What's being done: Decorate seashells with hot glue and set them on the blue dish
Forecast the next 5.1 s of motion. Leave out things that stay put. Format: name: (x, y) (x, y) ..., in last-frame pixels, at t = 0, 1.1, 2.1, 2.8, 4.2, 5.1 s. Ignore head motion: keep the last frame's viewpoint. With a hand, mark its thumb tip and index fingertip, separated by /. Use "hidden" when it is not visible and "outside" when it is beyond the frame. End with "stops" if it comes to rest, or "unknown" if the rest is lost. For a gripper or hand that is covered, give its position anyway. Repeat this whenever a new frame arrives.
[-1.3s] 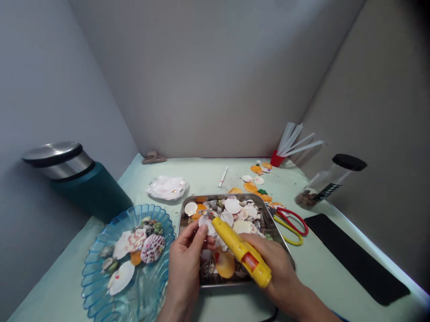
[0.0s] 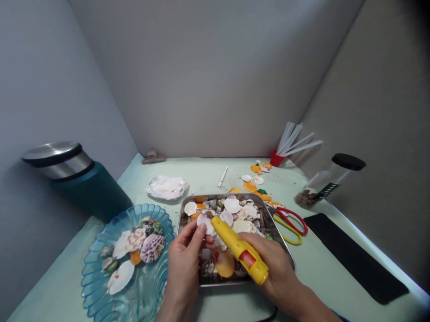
yellow hot glue gun: (239, 249) (240, 250) (256, 204) (251, 209) hidden (264, 213)
white scallop shell with red spot: (205, 224) (208, 225) (214, 228) (218, 232) (219, 234) (214, 226)
left hand: (205, 224)/(206, 219) (209, 225)/(208, 219) (213, 227)/(212, 226) (220, 231)/(217, 232) (221, 231)/(218, 232) (211, 229)/(209, 223)
right hand: (245, 256)/(237, 241) (243, 256)/(236, 241) (233, 221)/(235, 218) (232, 224)/(235, 227) unknown

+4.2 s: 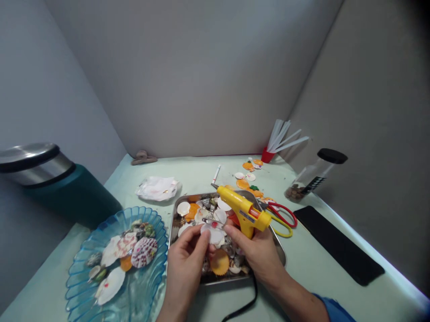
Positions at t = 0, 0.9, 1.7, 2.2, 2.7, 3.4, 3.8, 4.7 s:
white scallop shell with red spot: (213, 233) (207, 225) (111, 254) stops
left hand: (214, 230)/(212, 231) (204, 228)/(202, 223) (114, 274)/(117, 265) (187, 247)/(190, 250) (211, 222)/(216, 219) (200, 228)/(206, 222) (206, 228)/(208, 223) (200, 229)/(200, 219)

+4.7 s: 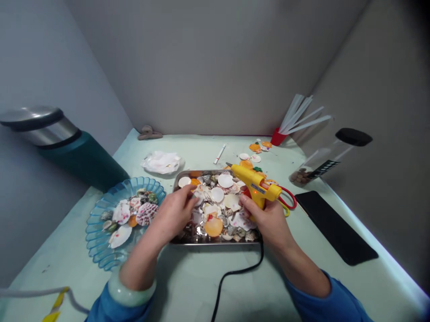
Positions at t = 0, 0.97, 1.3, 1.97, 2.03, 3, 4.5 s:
left hand: (197, 199)/(198, 191) (195, 210)/(198, 215) (191, 219)/(197, 223) (184, 203)/(186, 202) (181, 200)/(183, 200) (184, 216)/(188, 220) (186, 220)/(191, 223)

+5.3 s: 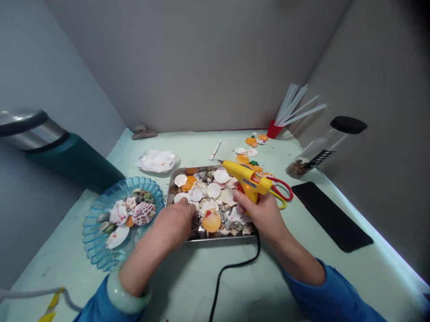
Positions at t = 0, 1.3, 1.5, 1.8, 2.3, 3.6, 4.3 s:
yellow hot glue gun: (246, 178) hidden hidden (245, 187) (242, 189) hidden (234, 194)
small gray and white seashell: hidden hidden hidden (206, 214) (217, 216) (212, 200) (189, 193)
left hand: (188, 215)/(190, 218) (190, 216)/(191, 221) (194, 211)/(193, 215) (211, 212)/(207, 213) (221, 214)/(223, 214) (211, 197)/(207, 202) (189, 193)/(189, 192)

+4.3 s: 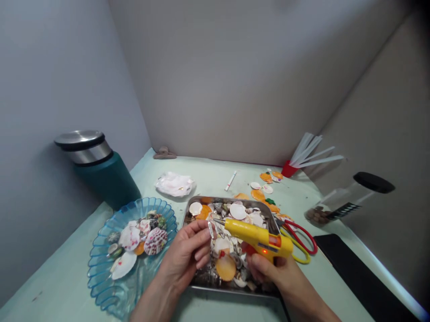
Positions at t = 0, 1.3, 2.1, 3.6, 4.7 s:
yellow hot glue gun: (259, 239) (255, 238) (255, 245) stops
right hand: (251, 253)/(243, 251) (247, 253)/(248, 266) (245, 259)/(237, 246) stops

